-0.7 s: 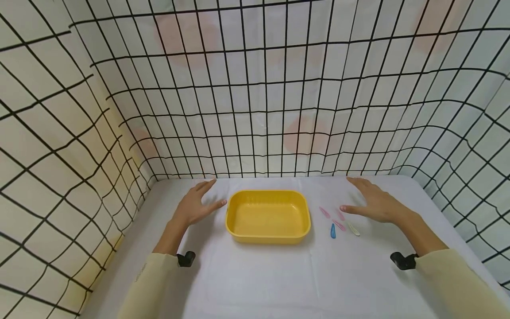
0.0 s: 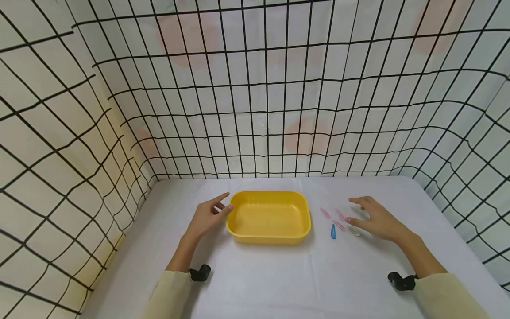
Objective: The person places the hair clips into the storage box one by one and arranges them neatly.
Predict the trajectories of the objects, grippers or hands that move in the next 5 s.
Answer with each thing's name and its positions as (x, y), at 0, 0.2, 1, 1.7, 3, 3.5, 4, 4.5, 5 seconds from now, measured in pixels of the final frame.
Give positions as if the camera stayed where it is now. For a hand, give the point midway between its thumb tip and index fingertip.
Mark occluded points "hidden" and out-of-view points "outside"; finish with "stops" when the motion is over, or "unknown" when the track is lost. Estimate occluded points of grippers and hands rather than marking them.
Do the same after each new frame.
white hair clip: (354, 231) (354, 231) hidden hidden (325, 207) (301, 203) (277, 205) (261, 209) (247, 215)
right hand: (351, 210) (351, 215) (354, 229) (356, 230) (330, 207) (306, 203) (281, 204) (265, 208) (251, 216)

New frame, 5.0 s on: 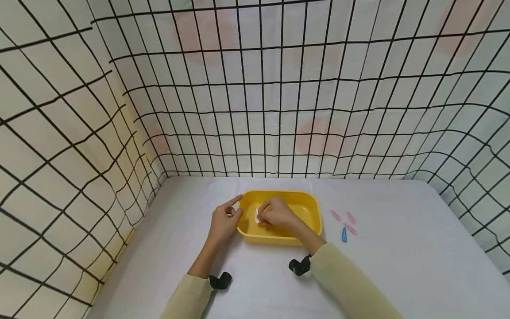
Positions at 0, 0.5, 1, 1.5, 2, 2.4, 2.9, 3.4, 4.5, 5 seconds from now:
right hand: (261, 216) (256, 221) (255, 220) (264, 215) (280, 208) (295, 202) (326, 198) (346, 205) (355, 217) (356, 219)

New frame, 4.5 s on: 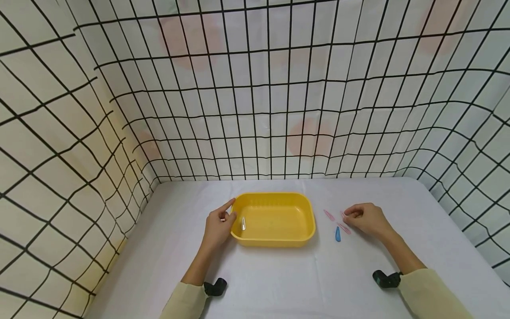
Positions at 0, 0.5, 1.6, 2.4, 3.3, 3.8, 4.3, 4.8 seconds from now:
pink hair clip: (344, 215) (343, 215) (343, 210) (330, 203) (304, 203) (289, 204) (273, 206) (261, 212)
right hand: (347, 216) (348, 218) (346, 209) (334, 202) (308, 202) (294, 205) (277, 206) (265, 212)

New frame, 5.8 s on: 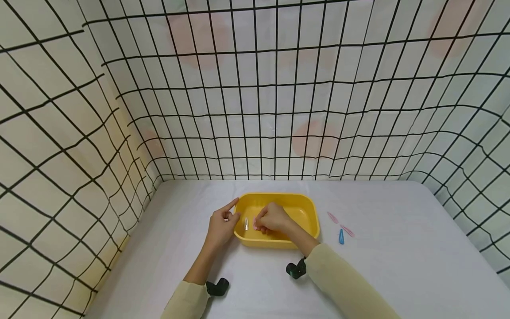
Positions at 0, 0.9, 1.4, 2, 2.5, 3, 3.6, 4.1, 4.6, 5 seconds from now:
right hand: (259, 223) (261, 222) (273, 217) (301, 207) (324, 210) (342, 216) (352, 222) (354, 226) (352, 230) (352, 231)

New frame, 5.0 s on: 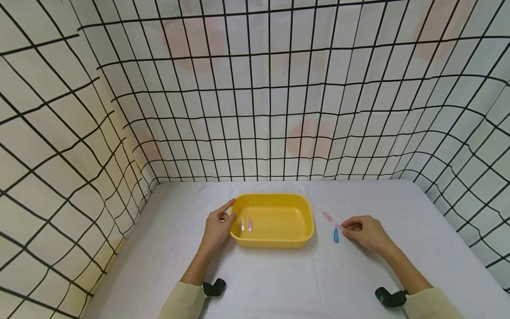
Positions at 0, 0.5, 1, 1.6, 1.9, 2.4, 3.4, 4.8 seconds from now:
pink hair clip: (341, 227) (344, 227) (343, 224) (330, 213) (321, 210) (301, 206) (269, 212) (257, 224)
right hand: (346, 230) (346, 229) (346, 224) (333, 212) (323, 207) (304, 205) (273, 210) (261, 223)

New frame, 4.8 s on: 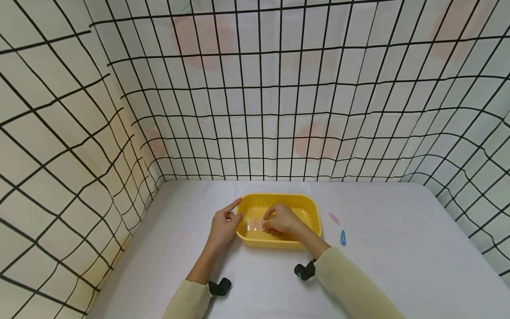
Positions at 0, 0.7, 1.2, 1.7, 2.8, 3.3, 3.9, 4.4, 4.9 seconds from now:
right hand: (267, 223) (270, 221) (275, 219) (286, 214) (330, 215) (340, 228) (343, 238) (345, 238) (349, 236)

